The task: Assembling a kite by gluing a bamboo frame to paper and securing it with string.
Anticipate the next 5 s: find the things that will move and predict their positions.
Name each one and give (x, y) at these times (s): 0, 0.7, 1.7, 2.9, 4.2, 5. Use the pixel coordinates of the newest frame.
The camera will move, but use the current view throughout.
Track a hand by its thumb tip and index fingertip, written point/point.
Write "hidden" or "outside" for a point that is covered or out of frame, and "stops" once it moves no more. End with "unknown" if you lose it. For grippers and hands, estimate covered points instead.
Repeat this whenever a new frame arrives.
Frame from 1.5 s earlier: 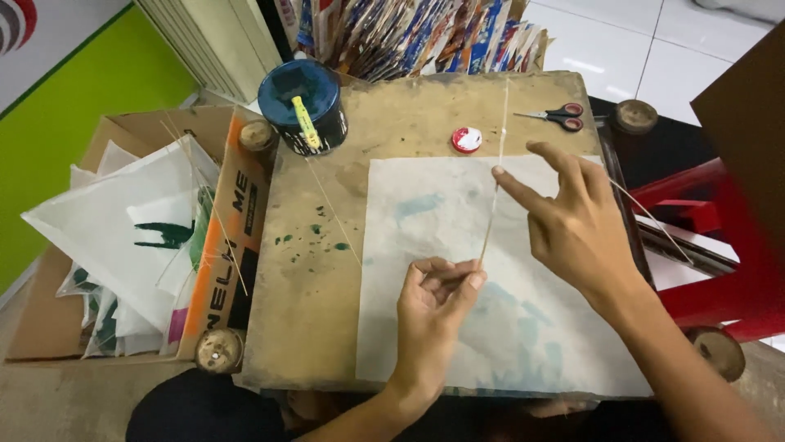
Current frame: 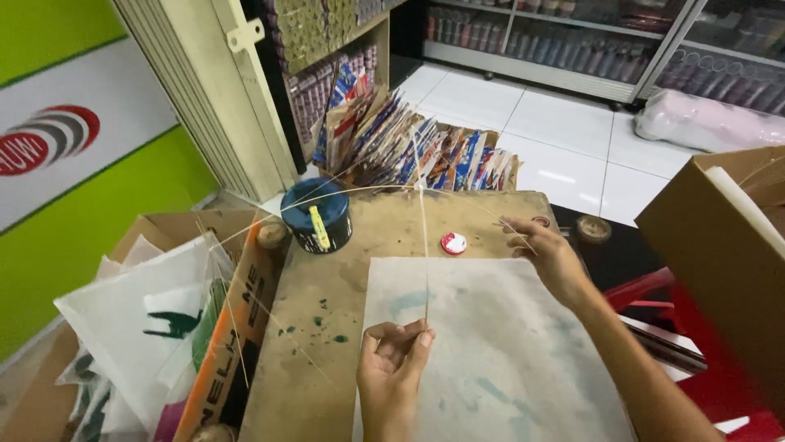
bamboo kite frame with string: (424, 231) (443, 234) (449, 240) (462, 257) (480, 261) (468, 262)
left hand: (425, 337)/(404, 335) (426, 338)/(409, 335) (431, 339)/(411, 334) (447, 353)/(425, 342) (456, 360)/(438, 349) (450, 358)/(431, 346)
right hand: (522, 238)/(503, 224) (470, 252)/(459, 244) (463, 257)/(453, 247) (626, 289)/(601, 278) (499, 322)/(458, 316) (506, 324)/(457, 296)

